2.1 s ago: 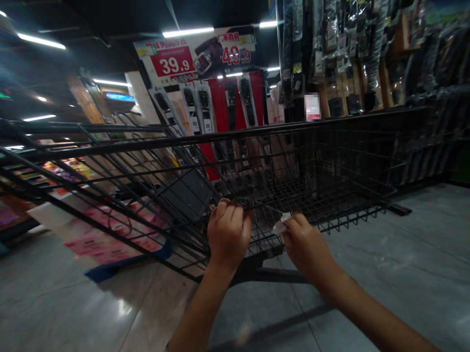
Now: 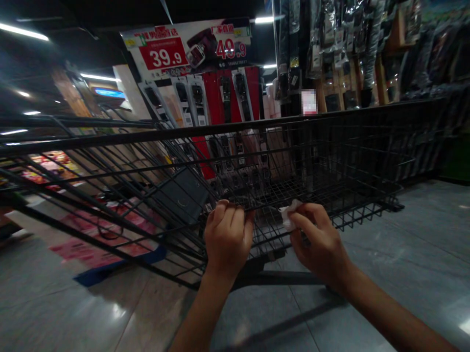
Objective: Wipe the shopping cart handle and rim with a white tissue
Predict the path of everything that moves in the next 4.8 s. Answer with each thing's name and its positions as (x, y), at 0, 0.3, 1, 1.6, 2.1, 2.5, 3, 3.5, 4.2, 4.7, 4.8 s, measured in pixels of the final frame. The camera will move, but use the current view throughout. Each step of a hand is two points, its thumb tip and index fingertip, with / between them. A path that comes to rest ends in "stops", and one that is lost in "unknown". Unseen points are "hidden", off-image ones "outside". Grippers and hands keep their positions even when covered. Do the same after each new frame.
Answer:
crumpled white tissue: (289, 215) (293, 227) (289, 213) (293, 224) (259, 205) (260, 215) (254, 211) (261, 207) (256, 197) (260, 216) (264, 222)
left hand: (250, 213)/(247, 217) (250, 213)/(248, 217) (251, 212)/(246, 216) (234, 243)/(236, 223) (237, 227)/(227, 214) (235, 228)/(227, 213) (236, 229)/(224, 211) (239, 247)/(230, 225) (242, 237)/(229, 214) (236, 239)/(236, 210) (236, 239)/(236, 210)
right hand: (297, 228)/(285, 219) (303, 235)/(292, 235) (288, 228)/(285, 220) (297, 232)/(293, 237) (266, 221)/(259, 219) (267, 226)/(259, 229) (265, 216)/(256, 217) (270, 219)/(261, 220) (266, 211)/(255, 214) (267, 226)/(260, 231) (270, 233)/(265, 239)

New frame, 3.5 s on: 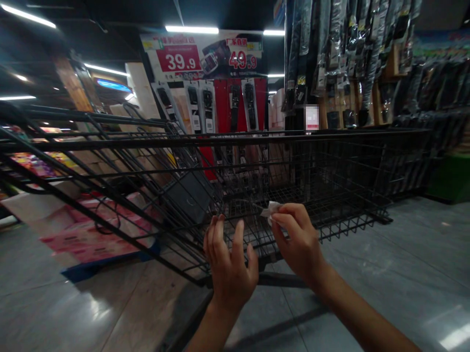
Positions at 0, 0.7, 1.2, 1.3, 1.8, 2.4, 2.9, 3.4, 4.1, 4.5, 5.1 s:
crumpled white tissue: (270, 210) (270, 201) (267, 218) (270, 224) (264, 202) (271, 211) (273, 232) (279, 225) (290, 230) (284, 211) (291, 201)
left hand: (247, 245)/(242, 224) (250, 236)/(242, 214) (243, 238)/(247, 211) (243, 238)/(247, 211) (250, 238)/(248, 213) (257, 236)/(253, 214) (254, 240)/(256, 215) (252, 234)/(256, 214) (254, 233)/(256, 212) (253, 233)/(255, 212) (257, 236)/(256, 212)
right hand: (278, 221)/(270, 222) (279, 213)/(270, 214) (274, 228)/(267, 231) (276, 234)/(270, 240) (272, 214)/(262, 201) (275, 226)/(268, 218) (275, 246)/(267, 238) (286, 236)/(278, 232) (291, 240)/(285, 241) (294, 220)/(288, 217) (296, 212)/(289, 208)

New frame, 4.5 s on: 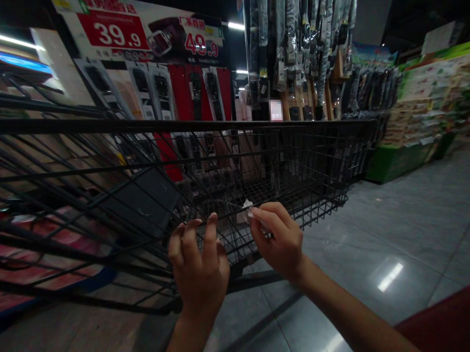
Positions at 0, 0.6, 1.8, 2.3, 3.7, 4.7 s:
crumpled white tissue: (245, 211) (252, 199) (287, 236) (280, 178) (279, 221) (291, 191)
left hand: (216, 240)/(213, 217) (220, 243)/(213, 217) (226, 236)/(216, 217) (223, 237)/(216, 219) (226, 242)/(218, 219) (226, 244)/(218, 218)
right hand: (257, 219)/(250, 217) (258, 211)/(251, 207) (297, 243)/(291, 246) (283, 190)/(284, 194) (288, 223)/(283, 229) (296, 200)/(294, 201)

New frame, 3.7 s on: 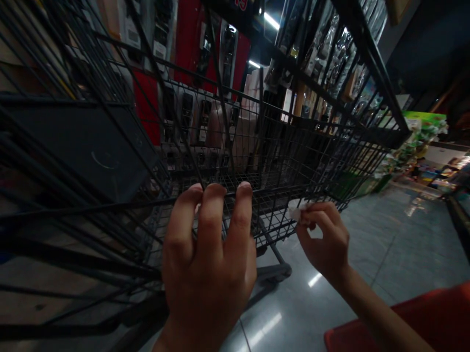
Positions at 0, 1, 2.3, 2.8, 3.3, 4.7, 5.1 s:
crumpled white tissue: (297, 213) (327, 179) (309, 183) (292, 180) (286, 167) (279, 179) (271, 222)
left hand: (240, 227)/(247, 189) (237, 229)/(250, 187) (236, 228)/(243, 189) (238, 226)/(244, 189) (238, 227)/(243, 190) (232, 230)/(243, 188) (220, 234)/(237, 193)
right hand: (306, 217)/(302, 223) (329, 191)/(331, 190) (311, 192)/(308, 189) (298, 178)/(294, 181) (296, 164)/(286, 169) (288, 193)/(273, 195) (275, 238)/(262, 240)

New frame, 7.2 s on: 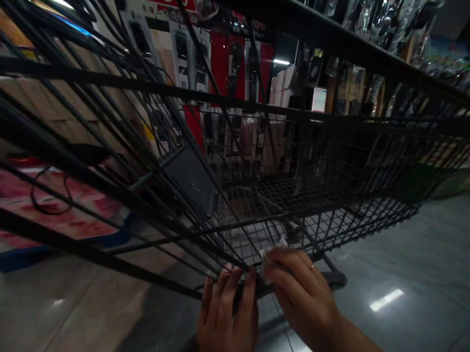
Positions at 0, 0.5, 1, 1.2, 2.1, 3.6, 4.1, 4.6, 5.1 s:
crumpled white tissue: (272, 256) (291, 270) (246, 289) (252, 286) (215, 297) (210, 295) (241, 295) (252, 288) (250, 291)
left hand: (244, 290)/(251, 275) (250, 306)/(263, 288) (211, 319)/(199, 324) (202, 302)/(201, 291) (197, 297)/(205, 294) (187, 292)/(196, 298) (187, 291)/(198, 294) (189, 292)/(199, 294) (190, 294)/(199, 296)
right hand: (276, 276)/(263, 275) (302, 277)/(290, 282) (266, 291)/(250, 279) (264, 283)/(252, 281) (229, 328)/(210, 311) (214, 351)/(202, 330) (262, 325)/(247, 309) (263, 296)/(249, 282) (264, 292)/(253, 286)

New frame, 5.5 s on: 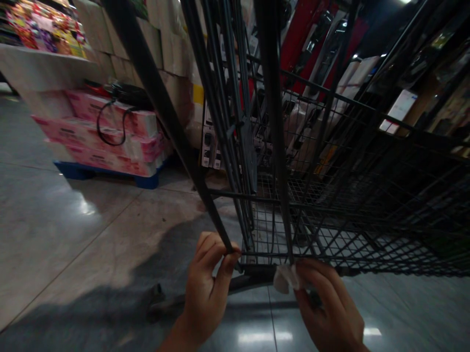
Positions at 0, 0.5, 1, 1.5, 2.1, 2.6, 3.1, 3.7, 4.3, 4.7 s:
crumpled white tissue: (286, 278) (288, 265) (271, 222) (270, 203) (264, 184) (258, 164) (236, 163) (194, 100) (296, 41) (252, 140)
right hand: (306, 279)/(295, 272) (301, 268)/(296, 262) unknown

